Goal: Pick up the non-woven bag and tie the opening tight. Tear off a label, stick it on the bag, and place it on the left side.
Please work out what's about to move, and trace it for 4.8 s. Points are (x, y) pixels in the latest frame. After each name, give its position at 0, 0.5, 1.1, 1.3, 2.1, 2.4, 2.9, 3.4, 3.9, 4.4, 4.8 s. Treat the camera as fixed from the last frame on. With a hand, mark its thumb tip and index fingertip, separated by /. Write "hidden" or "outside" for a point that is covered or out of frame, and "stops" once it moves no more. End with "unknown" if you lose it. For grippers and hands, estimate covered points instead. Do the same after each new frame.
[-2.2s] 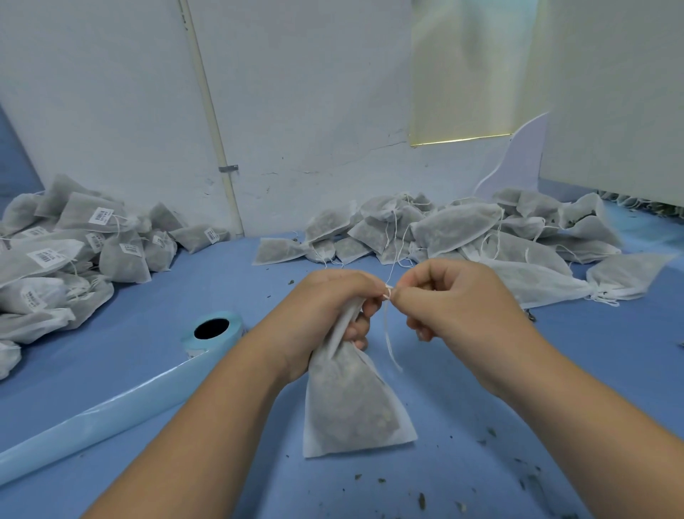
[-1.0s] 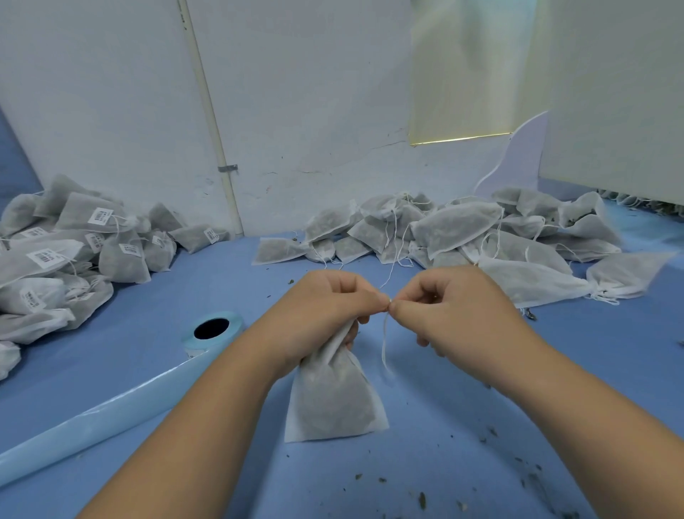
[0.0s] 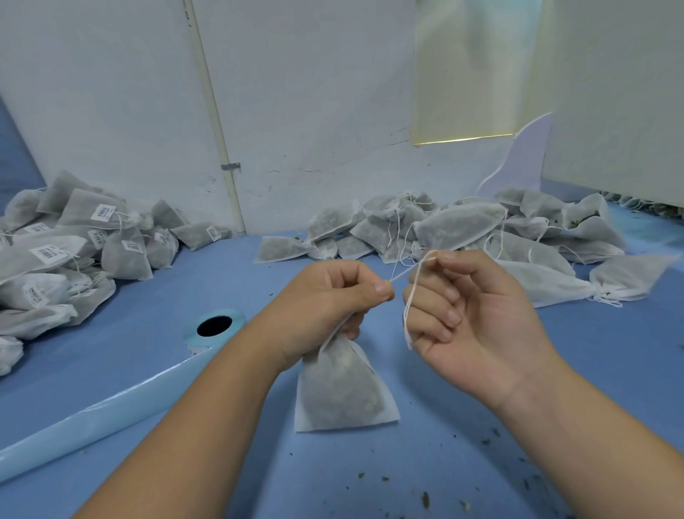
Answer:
white non-woven drawstring bag: (342, 377) (327, 376) (348, 350) (361, 353) (290, 421) (283, 420) (218, 391) (186, 412) (122, 457) (138, 463) (142, 462)
left hand: (395, 294)/(378, 304) (388, 303)/(380, 315) (399, 318)/(389, 302) (392, 334)/(380, 325) (296, 369)/(277, 404) (295, 359)/(309, 391) (209, 367)/(190, 388) (177, 380)/(153, 393) (129, 422)/(100, 439) (140, 417)/(107, 444) (140, 419)/(110, 444)
right hand: (429, 264)/(434, 268) (422, 264)/(429, 274) (455, 271)/(470, 276) (465, 265)/(480, 269) (297, 414)/(303, 425) (299, 415)/(284, 417) (298, 396)/(269, 395) (233, 357)/(197, 340) (222, 350)/(203, 333) (219, 367)/(198, 363) (216, 365)/(214, 366)

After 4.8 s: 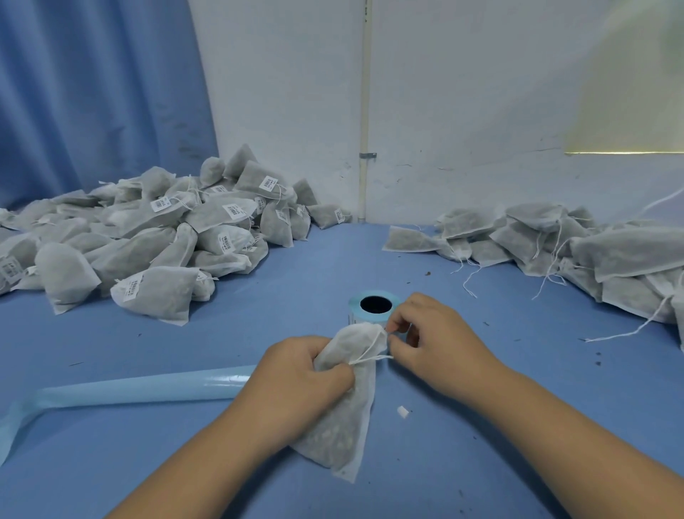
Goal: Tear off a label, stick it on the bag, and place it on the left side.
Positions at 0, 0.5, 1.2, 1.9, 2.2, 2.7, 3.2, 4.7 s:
white non-woven drawstring bag: (344, 401) (346, 403) (348, 399) (358, 400) (356, 400) (353, 400) (351, 399) (348, 383)
white barcode label: hidden hidden hidden hidden hidden hidden (414, 333) (343, 322)
left hand: (337, 365)/(325, 379) (339, 364)/(323, 380) (342, 357)/(320, 372) (350, 358)/(328, 373) (347, 359)/(324, 374) (351, 363)/(325, 377) (347, 362)/(325, 375) (350, 357)/(381, 338)
right hand: (386, 336)/(388, 336) (396, 339)/(389, 339) (395, 339)/(390, 335) (402, 339)/(402, 341) (415, 334)/(394, 330) (404, 341)/(403, 335) (425, 326)/(412, 310) (369, 314)/(346, 312)

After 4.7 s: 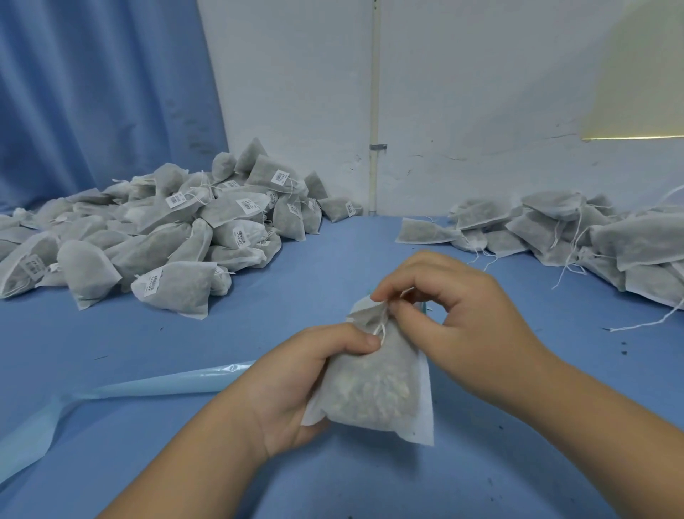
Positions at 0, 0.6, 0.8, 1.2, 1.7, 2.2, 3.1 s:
white non-woven drawstring bag: (376, 372) (368, 365) (368, 365) (365, 343) (384, 351) (336, 324) (196, 168)
white barcode label: (369, 312) (368, 325) (375, 330) (366, 311) (379, 323) (335, 303) hidden
left hand: (378, 347)/(409, 328) (367, 348)/(396, 337) (372, 326)/(399, 325) (365, 304)/(384, 308) (387, 330)/(393, 315) (324, 283)/(349, 301) (184, 265)/(200, 257)
right hand: (394, 304)/(372, 302) (401, 320)/(378, 325) (402, 322)/(376, 329) (362, 322)/(378, 272) (383, 298)/(381, 331) (324, 355)/(325, 336) (207, 176)/(207, 175)

